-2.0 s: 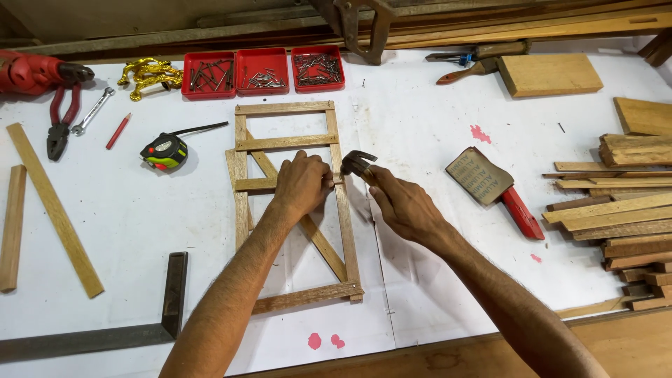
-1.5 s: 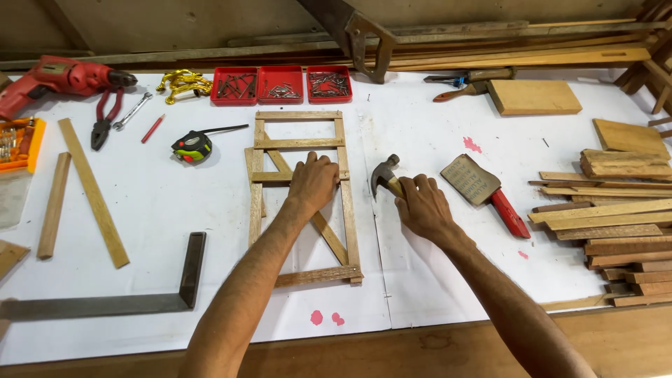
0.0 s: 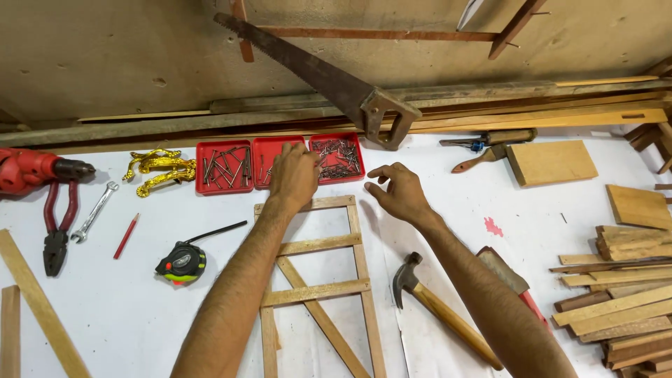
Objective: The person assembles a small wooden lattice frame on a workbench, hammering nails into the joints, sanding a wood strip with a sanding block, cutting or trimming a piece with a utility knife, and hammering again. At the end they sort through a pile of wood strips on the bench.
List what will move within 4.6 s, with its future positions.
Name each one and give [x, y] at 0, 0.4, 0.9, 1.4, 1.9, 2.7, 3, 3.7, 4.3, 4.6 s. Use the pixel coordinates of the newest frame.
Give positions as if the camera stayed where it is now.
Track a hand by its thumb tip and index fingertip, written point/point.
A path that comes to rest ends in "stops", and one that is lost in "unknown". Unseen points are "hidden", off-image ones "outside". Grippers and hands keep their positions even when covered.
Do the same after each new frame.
small metal nail: hidden hidden [343, 151] [347, 189] [434, 352] [239, 292] [238, 295] [245, 285] [247, 285] [242, 283]
left hand: [320, 171]/[317, 161] [334, 153]/[331, 147] [342, 150]/[339, 146] [342, 190]/[344, 186] [431, 360]/[437, 333] [239, 300]/[239, 293] [234, 297]/[233, 292] [243, 285]/[244, 282] stops
right hand: [367, 187]/[371, 177] [361, 175]/[363, 168] [364, 175]/[363, 169] [362, 213]/[360, 202] outside/[473, 356] [301, 312]/[298, 291] [270, 296]/[265, 277] [264, 297]/[262, 285] [267, 307]/[262, 294] [270, 323]/[270, 304]

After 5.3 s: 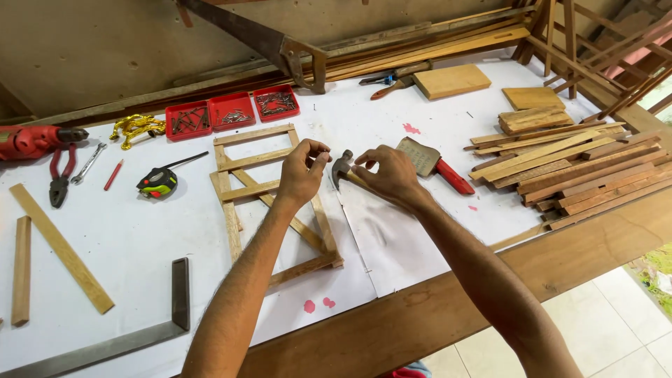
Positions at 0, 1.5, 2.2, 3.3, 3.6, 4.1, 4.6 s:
claw hammer with wooden handle: [362, 182] [283, 165] [278, 188] [266, 189] [263, 162] [264, 178] [266, 187]
small metal nail: [329, 155] [218, 160] [225, 184] [220, 187] stops
left hand: [327, 154]/[327, 153] [217, 160]/[216, 159] [223, 184]/[223, 184] stops
right hand: [354, 171]/[359, 165] [274, 166]/[271, 154] [267, 188]/[262, 175] [254, 190]/[231, 170] [251, 169]/[228, 142] [261, 186]/[242, 165] [255, 193]/[244, 179]

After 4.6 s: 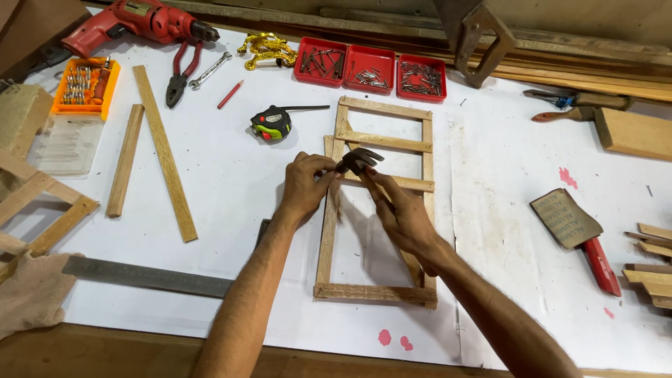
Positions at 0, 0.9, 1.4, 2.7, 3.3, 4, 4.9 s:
claw hammer with wooden handle: [378, 186] [373, 181] [374, 186] [385, 172] [398, 174] [529, 228] [569, 312]
left hand: [339, 172]/[339, 168] [333, 176]/[325, 155] [332, 176]/[325, 156] [331, 178]/[323, 159] [331, 176]/[325, 158] [425, 200]/[438, 175] [502, 233]/[517, 218]
right hand: [377, 201]/[371, 178] [371, 192]/[363, 170] [370, 194]/[361, 173] [381, 184]/[375, 161] [391, 180]/[389, 160] [535, 237]/[544, 217] [550, 268]/[559, 258]

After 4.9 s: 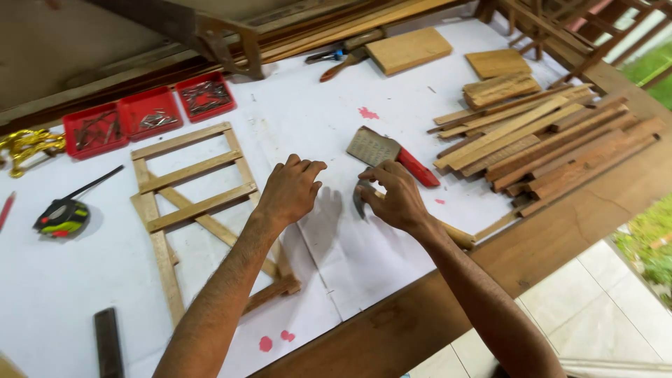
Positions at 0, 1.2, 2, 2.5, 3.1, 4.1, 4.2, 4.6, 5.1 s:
folded piece of sandpaper: [373, 147] [373, 147] [373, 147] [379, 155] [341, 153] [269, 214] [269, 211] [269, 222] [267, 218]
left hand: [318, 185]/[322, 166] [151, 249]/[153, 239] [302, 182]/[292, 172] [373, 164]/[355, 153] [324, 165]/[312, 158] [255, 231]/[256, 209] [255, 227]/[255, 207] [253, 243]/[256, 218] [249, 238]/[253, 215]
right hand: [359, 191]/[362, 179] [172, 264]/[170, 216] [347, 176]/[360, 158] [392, 176]/[398, 165] [356, 166]/[350, 144] [280, 222]/[261, 204] [277, 221]/[260, 201] [294, 222]/[263, 217] [287, 220]/[260, 211]

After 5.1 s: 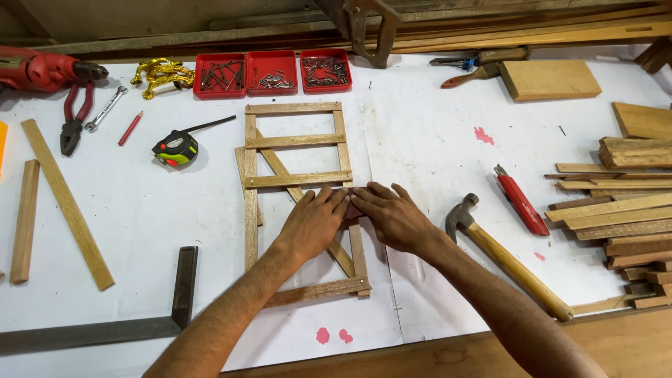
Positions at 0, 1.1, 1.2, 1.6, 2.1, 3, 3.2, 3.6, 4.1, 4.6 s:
folded piece of sandpaper: [352, 205] [352, 198] [351, 197] [349, 199] [352, 206] [352, 217] [353, 205] [358, 190] [343, 172] [374, 187]
left hand: [331, 218]/[342, 197] [330, 210]/[343, 189] [329, 208]/[343, 188] [324, 221]/[340, 190] [329, 224]/[342, 199] [326, 233]/[342, 207] [333, 228]/[343, 195] [341, 188]/[338, 184] [292, 120]/[307, 147] [335, 158]/[332, 183]
right hand: [374, 215]/[351, 196] [365, 212]/[352, 184] [364, 210]/[351, 182] [371, 210]/[349, 189] [380, 216]/[352, 195] [383, 226]/[353, 206] [376, 215]/[354, 199] [369, 198]/[360, 186] [389, 119]/[355, 153] [329, 158]/[324, 184]

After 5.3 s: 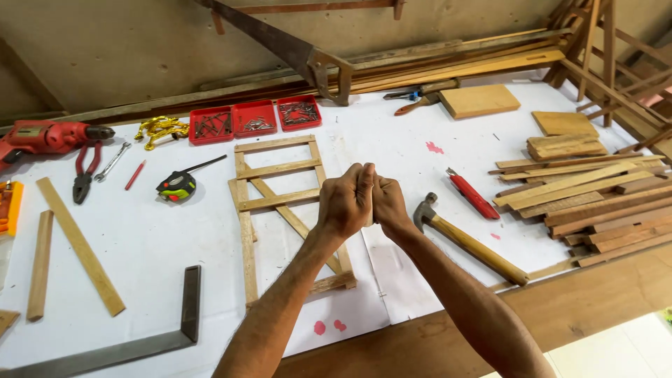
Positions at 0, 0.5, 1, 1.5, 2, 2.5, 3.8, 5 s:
folded piece of sandpaper: [373, 205] [435, 185] [468, 148] [459, 160] [448, 161] [435, 162] stops
left hand: [372, 168]/[364, 188] [430, 171]/[417, 178] [455, 147]/[460, 139] [440, 167]/[443, 158] [402, 148]/[404, 139] [265, 191]/[262, 184] [237, 218]/[233, 210] [237, 209]/[234, 202]
right hand: [371, 168]/[361, 197] [464, 153]/[446, 175] [485, 154]/[486, 149] [473, 176]/[472, 163] [422, 153]/[427, 136] [307, 191]/[308, 179] [277, 211]/[275, 202] [278, 202]/[276, 192]

